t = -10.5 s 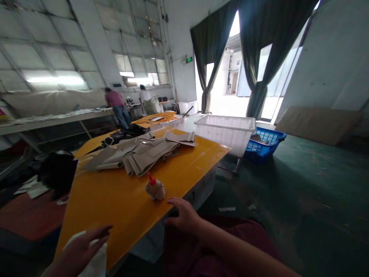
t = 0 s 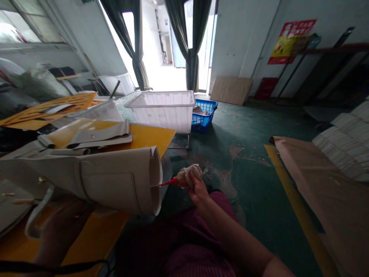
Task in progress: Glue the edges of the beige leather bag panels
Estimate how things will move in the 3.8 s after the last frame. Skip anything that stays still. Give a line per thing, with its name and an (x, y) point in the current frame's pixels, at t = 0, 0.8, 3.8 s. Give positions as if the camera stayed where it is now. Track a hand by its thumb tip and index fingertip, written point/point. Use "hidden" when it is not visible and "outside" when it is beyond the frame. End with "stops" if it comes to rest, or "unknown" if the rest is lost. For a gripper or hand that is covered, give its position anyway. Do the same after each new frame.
glue bottle with red nozzle: (187, 177) (186, 178) (198, 180)
beige leather bag panel with handle: (95, 181) (96, 183) (96, 190)
left hand: (91, 206)/(86, 214) (91, 205)/(89, 213) (69, 176)/(63, 174)
right hand: (187, 170)/(190, 171) (187, 176)/(192, 173) (201, 174)/(199, 174)

